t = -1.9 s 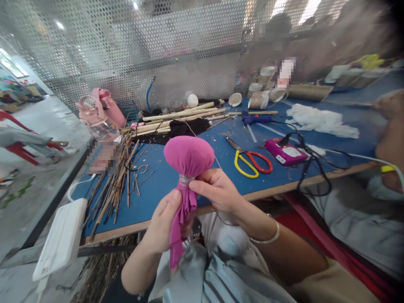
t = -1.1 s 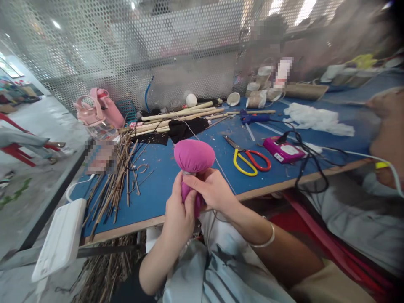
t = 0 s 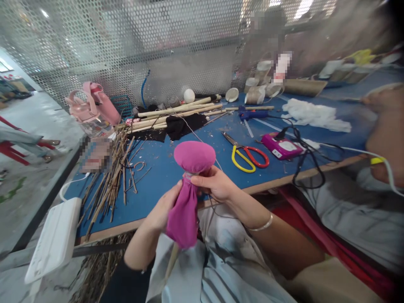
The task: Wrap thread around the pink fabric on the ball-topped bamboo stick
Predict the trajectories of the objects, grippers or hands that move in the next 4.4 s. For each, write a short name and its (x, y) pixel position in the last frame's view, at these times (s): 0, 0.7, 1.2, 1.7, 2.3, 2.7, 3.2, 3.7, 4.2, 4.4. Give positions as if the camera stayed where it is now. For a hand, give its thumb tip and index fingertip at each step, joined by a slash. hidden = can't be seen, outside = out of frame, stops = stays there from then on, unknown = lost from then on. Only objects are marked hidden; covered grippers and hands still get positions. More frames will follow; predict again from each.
ball-topped bamboo stick with pink fabric: (190, 178) (183, 177) (181, 175) (188, 190) (185, 183) (182, 182) (180, 181) (188, 180) (184, 179) (182, 178)
thin grey thread: (218, 163) (220, 166) (218, 162) (223, 175) (220, 172) (218, 162) (222, 167) (223, 170) (222, 169) (219, 162)
left hand: (180, 179)/(194, 189) (187, 186)/(180, 171) (183, 184)/(182, 175) unknown
right hand: (192, 178)/(191, 178) (188, 182)/(186, 183) (197, 181)/(195, 187) (196, 196)/(192, 190) (179, 182)/(178, 181) (195, 188)/(194, 191) (192, 180)/(196, 182) (192, 178)/(195, 183) (185, 179)/(182, 177) (191, 189)/(193, 192)

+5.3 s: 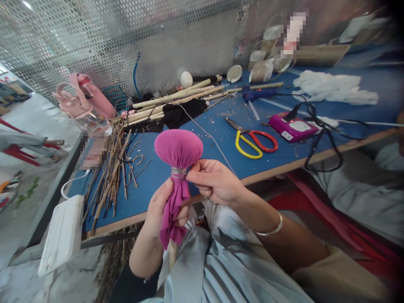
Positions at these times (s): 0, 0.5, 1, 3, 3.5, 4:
ball-topped bamboo stick with pink fabric: (179, 172) (186, 169) (190, 176) (160, 170) hidden hidden
thin grey thread: (223, 157) (225, 158) (237, 153) (205, 128) (212, 117) (245, 101)
left hand: (171, 178)/(178, 199) (164, 168)/(170, 169) (154, 168)/(163, 175) (155, 177)/(160, 169) unknown
right hand: (188, 174)/(197, 176) (189, 168)/(195, 172) (191, 177)/(190, 176) (173, 102)/(177, 106) (142, 11)/(143, 24) (151, 48)/(163, 45)

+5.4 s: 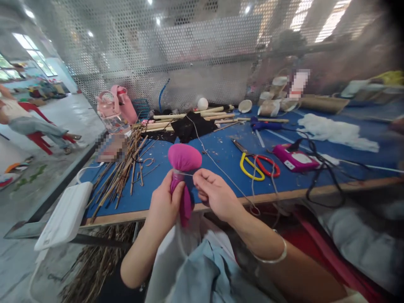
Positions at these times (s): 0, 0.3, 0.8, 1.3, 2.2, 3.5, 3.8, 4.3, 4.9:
ball-topped bamboo stick with pink fabric: (182, 174) (177, 181) (175, 180) (184, 182) (180, 179) (176, 182) (180, 185) stops
thin grey thread: (229, 179) (229, 183) (225, 178) (235, 183) (230, 182) (233, 183) (234, 187) stops
left hand: (182, 182)/(177, 170) (176, 188)/(178, 184) (169, 184)/(175, 191) unknown
right hand: (194, 178)/(198, 188) (188, 181)/(201, 195) (182, 177)/(193, 189) (189, 178)/(194, 185) (189, 179)/(204, 196) (181, 186)/(179, 183) (193, 189)/(197, 190) (186, 189)/(193, 189) (188, 186)/(195, 186)

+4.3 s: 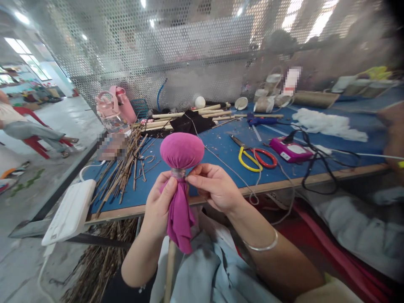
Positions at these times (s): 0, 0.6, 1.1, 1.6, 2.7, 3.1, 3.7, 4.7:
ball-topped bamboo stick with pink fabric: (180, 174) (182, 176) (185, 176) (187, 171) (190, 169) (189, 171) (193, 172) (186, 176)
thin grey thread: (234, 172) (235, 172) (236, 173) (235, 172) (237, 171) (237, 170) (241, 175) (267, 195)
left hand: (175, 178)/(180, 175) (177, 179)/(180, 178) (178, 173)/(192, 190) (193, 179)/(181, 163) (186, 172)/(193, 186) (186, 151)/(171, 138) (196, 166)/(188, 159) (173, 170)/(194, 185)
right hand: (189, 177)/(195, 178) (191, 174)/(197, 176) (190, 172)/(191, 175) (188, 169)/(188, 169) (196, 168)/(200, 172) (191, 167)/(190, 169) (190, 167)/(190, 166) (193, 175)/(200, 174)

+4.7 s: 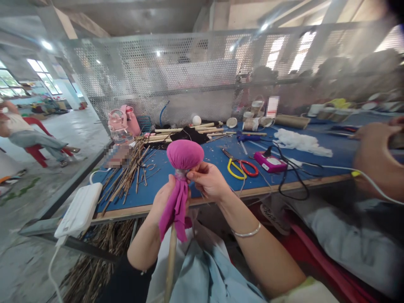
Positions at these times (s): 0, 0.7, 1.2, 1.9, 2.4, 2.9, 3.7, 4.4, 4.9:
ball-topped bamboo stick with pink fabric: (182, 176) (189, 172) (182, 171) (182, 175) (189, 169) (185, 171) (186, 167) (178, 138) (177, 142)
thin grey thread: (239, 189) (230, 192) (214, 215) (240, 183) (231, 189) (193, 174) (241, 181) (217, 169) (208, 161)
left hand: (173, 171)/(188, 185) (189, 180)/(188, 173) (177, 179)/(185, 184) (181, 179)/(190, 198) (189, 176)/(184, 165) (180, 175)/(183, 179) (179, 166)/(182, 170) (185, 136)/(186, 137) (174, 137)/(182, 150)
right hand: (187, 173)/(193, 175) (183, 169)/(185, 169) (191, 173)/(195, 176) (189, 175)/(186, 176) (185, 168)/(187, 170) (194, 177)/(198, 180) (189, 164)/(189, 167) (180, 137)/(184, 140) (182, 138)/(186, 144)

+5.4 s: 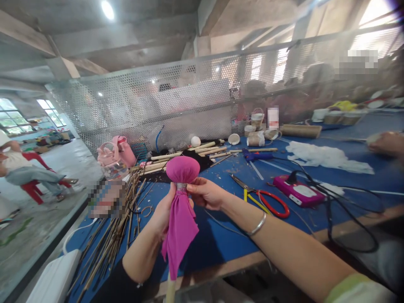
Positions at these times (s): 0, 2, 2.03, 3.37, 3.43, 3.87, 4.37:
ball-topped bamboo stick with pink fabric: (181, 189) (187, 239) (187, 237) (182, 239) (181, 240) (185, 246) (190, 244)
thin grey thread: (222, 225) (236, 227) (234, 226) (230, 225) stops
left hand: (175, 182)/(192, 206) (174, 240)/(198, 260) (175, 240)/(195, 257) unknown
right hand: (186, 187)/(186, 189) (194, 244)/(197, 233) (194, 242)/(197, 232) (200, 242)/(206, 238) (202, 243)/(206, 239) (197, 244)/(206, 237) (194, 241)/(191, 240)

